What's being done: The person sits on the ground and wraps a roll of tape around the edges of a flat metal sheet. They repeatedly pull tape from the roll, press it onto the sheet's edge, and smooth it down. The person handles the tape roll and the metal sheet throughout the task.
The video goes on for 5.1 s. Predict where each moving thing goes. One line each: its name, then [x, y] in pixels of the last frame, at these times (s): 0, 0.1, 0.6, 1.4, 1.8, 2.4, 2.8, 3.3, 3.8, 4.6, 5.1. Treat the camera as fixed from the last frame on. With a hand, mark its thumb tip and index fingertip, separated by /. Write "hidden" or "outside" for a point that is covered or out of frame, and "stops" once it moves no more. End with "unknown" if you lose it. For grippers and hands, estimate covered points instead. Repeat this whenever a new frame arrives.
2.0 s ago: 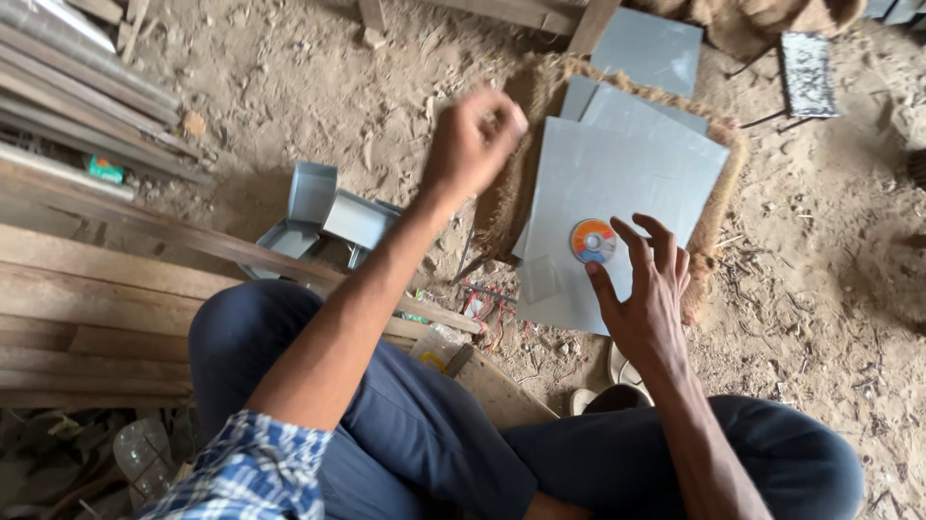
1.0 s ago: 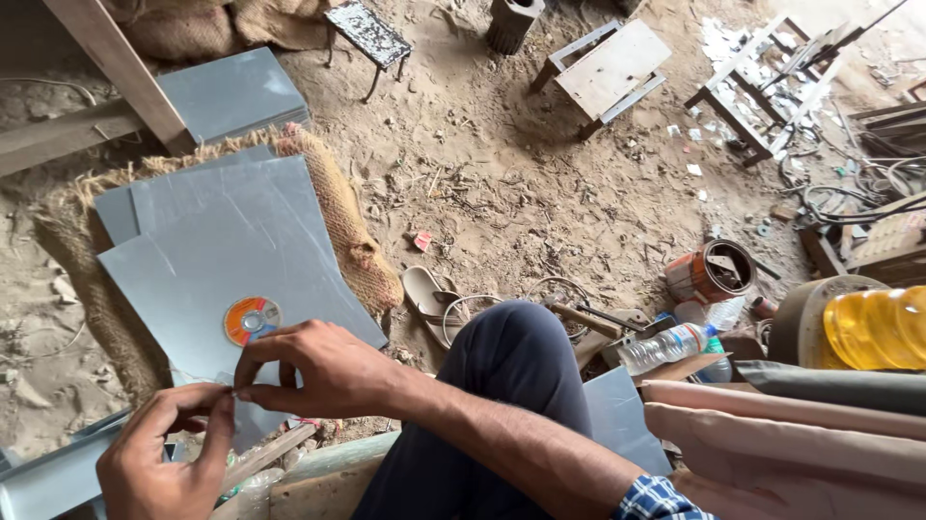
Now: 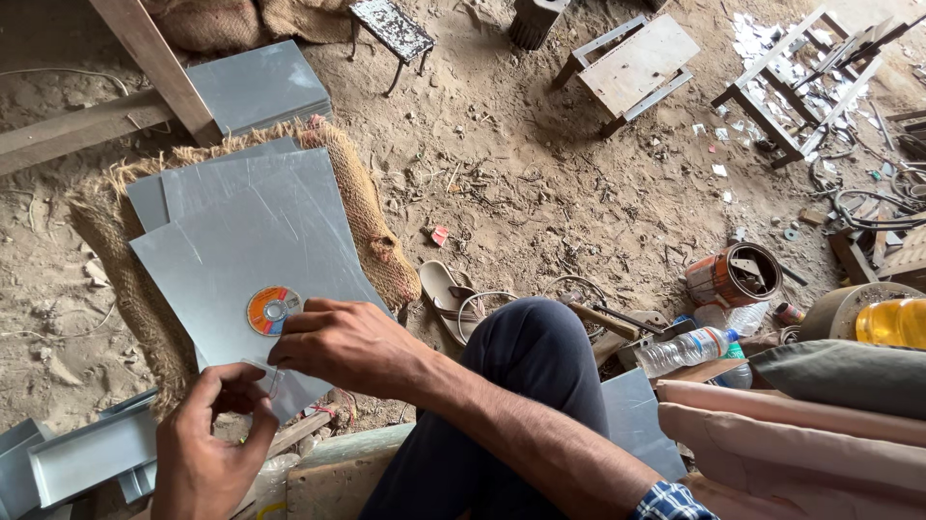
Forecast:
small cutting disc with orange and blue label: [273, 311] [273, 311] [273, 311] [273, 311] [295, 315] [300, 334] [298, 346] [291, 333] [288, 370] [280, 335] [269, 339]
thin yellowish rubber band: [273, 381] [269, 381] [270, 376] [208, 350] [220, 375] [209, 373] [230, 368] [222, 370] [236, 375] [250, 352] [253, 345]
left hand: [266, 403]/[257, 374] [266, 407]/[258, 374] [265, 397]/[256, 381] [264, 413]/[241, 365] [255, 401]/[215, 362] [248, 400]/[210, 356] [267, 400]/[226, 354] [267, 409]/[214, 354] [274, 416]/[236, 361] [256, 398]/[248, 393] [263, 396]/[255, 402]
right hand: [291, 371]/[274, 355] [286, 369]/[278, 352] [280, 378]/[260, 363] [274, 335]/[237, 302] [304, 349]/[272, 308] [285, 356]/[271, 350] [278, 371]/[271, 368] [259, 365]/[251, 357] [273, 387]/[258, 384] [268, 362]/[273, 346] [263, 363]/[265, 357]

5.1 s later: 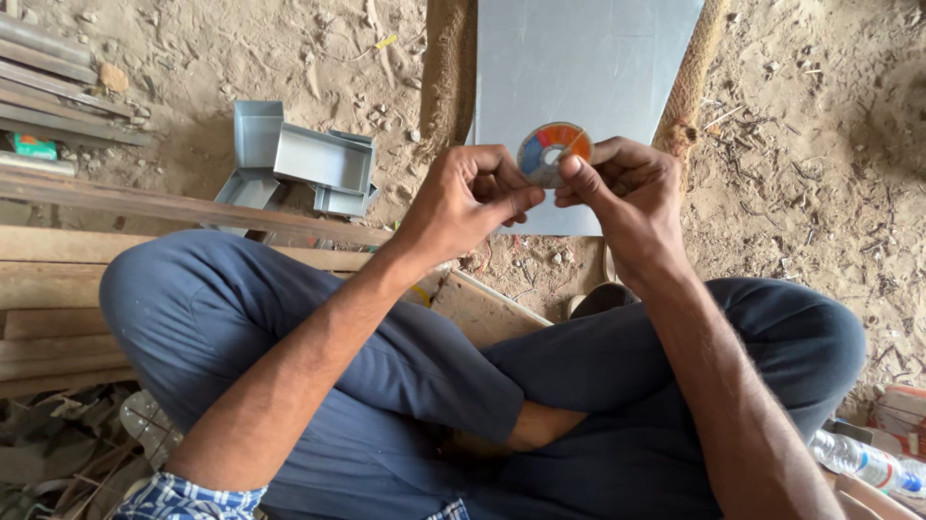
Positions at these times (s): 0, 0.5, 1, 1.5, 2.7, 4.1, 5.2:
small cutting disc with orange and blue label: [556, 155] [548, 163] [557, 170] [565, 183] [561, 168] [605, 154] [572, 164]
thin yellowish rubber band: [567, 147] [542, 164] hidden hidden [522, 139] [539, 160] [553, 143]
left hand: [535, 197]/[523, 197] [529, 198]/[511, 203] [530, 201]/[513, 206] [536, 207]/[522, 208] [502, 172]/[492, 175] [517, 198]/[513, 195] [534, 188]/[530, 194]
right hand: [567, 169]/[564, 166] [553, 184]/[561, 158] [553, 185]/[560, 143] [566, 183]/[566, 173] [576, 170]/[575, 156] [617, 165]/[615, 156] [582, 179]/[578, 175]

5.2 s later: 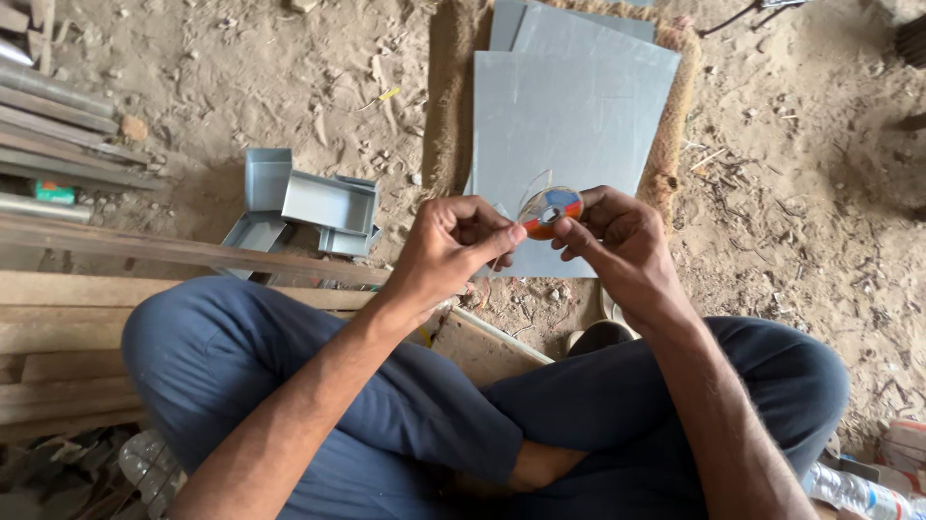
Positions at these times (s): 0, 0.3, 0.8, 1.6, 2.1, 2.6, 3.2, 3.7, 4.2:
small cutting disc with orange and blue label: [551, 212] [543, 222] [554, 212] [605, 198] [545, 210] [546, 216] [533, 231] [540, 237] [566, 195]
thin yellowish rubber band: [532, 195] [527, 201] [519, 209] [520, 195] [523, 210] [524, 205] [516, 239] [529, 239] [504, 230]
left hand: [516, 236]/[513, 241] [516, 258]/[509, 263] [495, 253]/[493, 253] [511, 233]/[497, 243] [519, 240]/[511, 248] [522, 245]/[513, 253] [525, 279]/[517, 267] [527, 281]/[517, 271] [526, 285]/[521, 283]
right hand: [560, 227]/[557, 222] [562, 227]/[552, 219] [580, 224]/[564, 226] [623, 205]/[619, 198] [555, 217]/[548, 214] [559, 216]/[551, 214] [546, 231]/[533, 226] [547, 228]/[533, 226] [579, 197]/[568, 197]

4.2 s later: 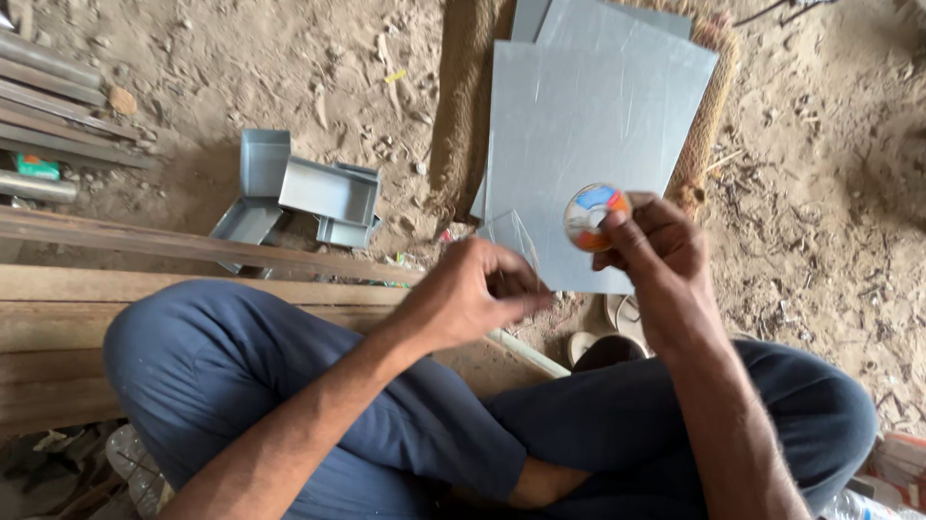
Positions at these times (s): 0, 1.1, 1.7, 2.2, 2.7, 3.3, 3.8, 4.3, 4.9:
small cutting disc with orange and blue label: [598, 217] [545, 264] [543, 258] [543, 290] [560, 249] [567, 232] [568, 228] [565, 228] [562, 238]
thin yellowish rubber band: [527, 248] [522, 273] [521, 258] hidden hidden [565, 232] [560, 227] [553, 237] [546, 243]
left hand: [548, 310]/[542, 306] [541, 307]/[524, 306] [534, 300]/[523, 289] [533, 315]/[516, 298] [534, 287]/[527, 280] [548, 279]/[542, 272] [544, 263]/[544, 270] [531, 252]/[531, 254] [523, 255]/[525, 260]
right hand: [613, 221]/[598, 219] [557, 263]/[547, 254] [550, 263]/[554, 245] [538, 307]/[524, 254] [562, 257]/[577, 214] [564, 239]/[577, 199] [576, 227]/[585, 210] [582, 229]/[589, 213] [588, 257]/[583, 225]

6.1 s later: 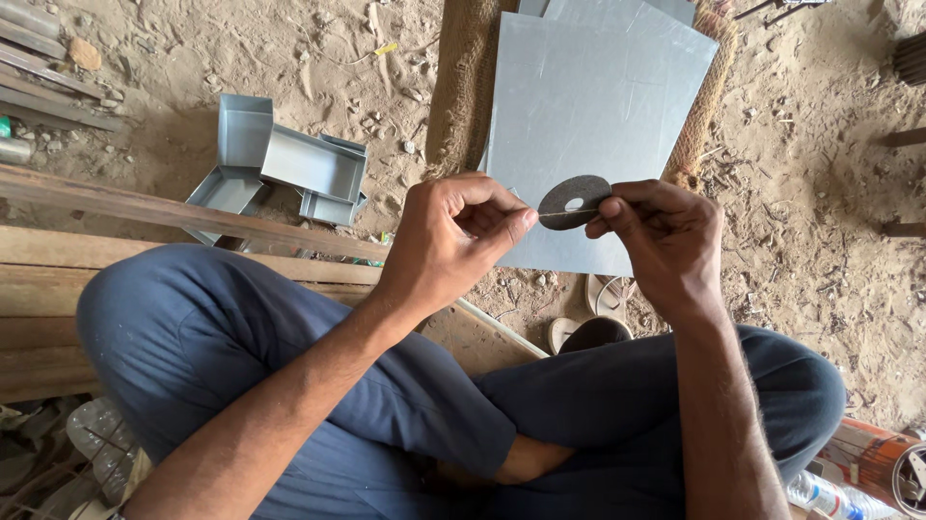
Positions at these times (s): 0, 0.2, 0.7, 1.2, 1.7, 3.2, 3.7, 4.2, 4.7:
small cutting disc with orange and blue label: [574, 202] [571, 204] [570, 210] [557, 206] [544, 211] [546, 211] [562, 217] [559, 225] [562, 212]
thin yellowish rubber band: [564, 212] [562, 213] [565, 216] [551, 208] [528, 214] [535, 209] [551, 218] [555, 217] [560, 216]
left hand: [530, 218]/[524, 224] [528, 218]/[525, 222] [525, 220]/[521, 223] [498, 213]/[498, 212] [484, 211]/[474, 208] [484, 208]/[484, 215] [508, 225]/[501, 223] [521, 235]/[516, 233] [524, 226]/[517, 229]
right hand: [605, 203]/[600, 198] [602, 206]/[599, 197] [604, 213]/[608, 187] [585, 254]/[599, 181] [611, 234]/[601, 217] [590, 239]/[589, 195] [605, 239]/[601, 187] [582, 237]/[576, 211] [599, 237]/[591, 191]

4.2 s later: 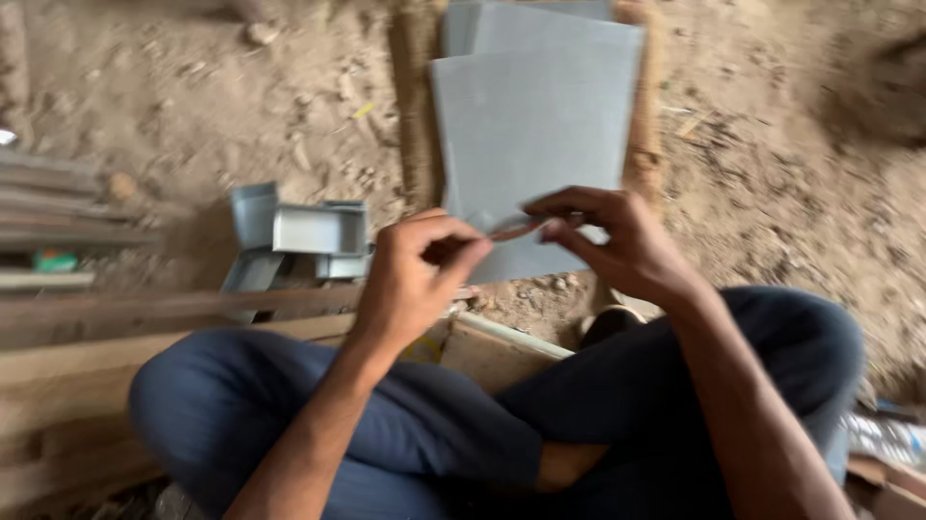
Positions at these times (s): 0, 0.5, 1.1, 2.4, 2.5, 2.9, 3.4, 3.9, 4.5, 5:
thin yellowish rubber band: [509, 222] [513, 221] hidden hidden hidden [485, 223] [504, 222] [506, 224] [507, 213] [508, 210]
left hand: [481, 247]/[478, 245] [480, 238]/[478, 242] [467, 231]/[467, 231] [476, 230]/[476, 216] [494, 240]/[494, 235] [488, 238]/[480, 238] [497, 238]/[497, 232] [503, 243]/[497, 243] [500, 241]/[488, 251] [504, 248]/[484, 250]
right hand: [542, 233]/[533, 211] [555, 229]/[537, 191] [560, 240]/[549, 228] [506, 253]/[496, 233] [517, 255]/[510, 242] [517, 234]/[517, 228] [532, 235]/[528, 227] [536, 247]/[527, 241] [536, 232]/[528, 231] [537, 232]/[524, 236]

